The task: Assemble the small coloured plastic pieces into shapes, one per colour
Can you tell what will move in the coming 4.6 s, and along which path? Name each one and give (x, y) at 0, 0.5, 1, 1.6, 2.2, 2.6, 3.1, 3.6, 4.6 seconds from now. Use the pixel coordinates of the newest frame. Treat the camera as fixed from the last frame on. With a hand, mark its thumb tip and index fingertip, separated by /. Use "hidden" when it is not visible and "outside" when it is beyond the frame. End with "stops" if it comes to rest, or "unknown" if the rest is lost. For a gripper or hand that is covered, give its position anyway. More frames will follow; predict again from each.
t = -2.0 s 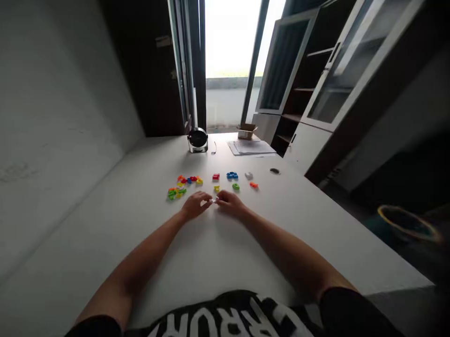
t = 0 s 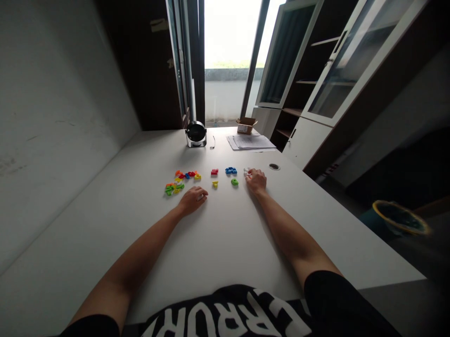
yellow plastic piece: (178, 181) (178, 181) (178, 181) (181, 183) (185, 186) (187, 187) (187, 188) (186, 181) (207, 190)
green plastic piece: (180, 186) (180, 186) (180, 186) (184, 188) (189, 191) (188, 191) (184, 192) stops
left hand: (205, 197)/(208, 196) (205, 197)/(208, 197) (205, 196)/(207, 197) (183, 184)/(184, 181) (189, 186)/(187, 185) (188, 189)/(190, 187) (189, 189)/(190, 185) (187, 184)/(188, 178) (205, 192)/(207, 190)
right hand: (249, 176)/(249, 174) (246, 176)/(245, 177) (246, 176)/(244, 177) (247, 174)/(244, 174) (209, 194)/(206, 196) (208, 199)/(205, 200) (208, 199)/(205, 201) (208, 199)/(205, 201) (210, 193)/(210, 195)

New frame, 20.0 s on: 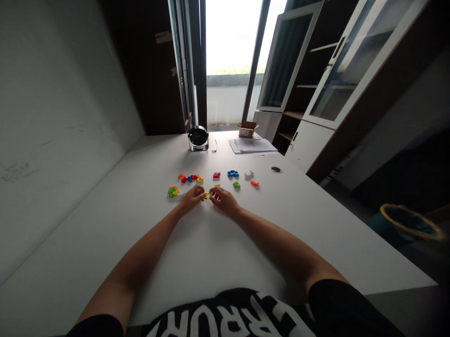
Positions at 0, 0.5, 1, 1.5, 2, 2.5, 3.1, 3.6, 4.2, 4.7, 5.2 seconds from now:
yellow plastic piece: (207, 195) (207, 195) (207, 195) (207, 195) (207, 195) (207, 195) (207, 196) (208, 195) (227, 179) (223, 187) (221, 188)
right hand: (212, 198)/(210, 195) (212, 198)/(210, 194) (211, 198)/(210, 195) (212, 198)/(210, 195) (211, 198)/(210, 195) (212, 198)/(210, 195) (212, 199)/(209, 195) (211, 199)/(210, 194) (228, 182)/(230, 181) (222, 187)/(226, 187) (222, 188)/(224, 188)

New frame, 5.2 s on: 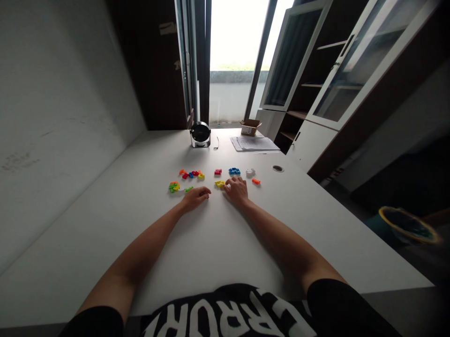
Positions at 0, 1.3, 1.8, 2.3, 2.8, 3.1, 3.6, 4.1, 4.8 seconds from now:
green plastic piece: (188, 190) (201, 189) (209, 192) stops
left hand: (208, 196)/(211, 194) (199, 191)/(203, 185) (208, 194)/(210, 187) (208, 193)/(210, 191) (208, 193)/(210, 192) (209, 192)/(209, 191) (209, 194)/(209, 191) stops
right hand: (224, 185)/(226, 185) (215, 193)/(215, 195) (213, 192)/(216, 196) (213, 196)/(214, 194) (214, 197)/(212, 192) (213, 197)/(211, 192) (214, 196)/(215, 195) stops

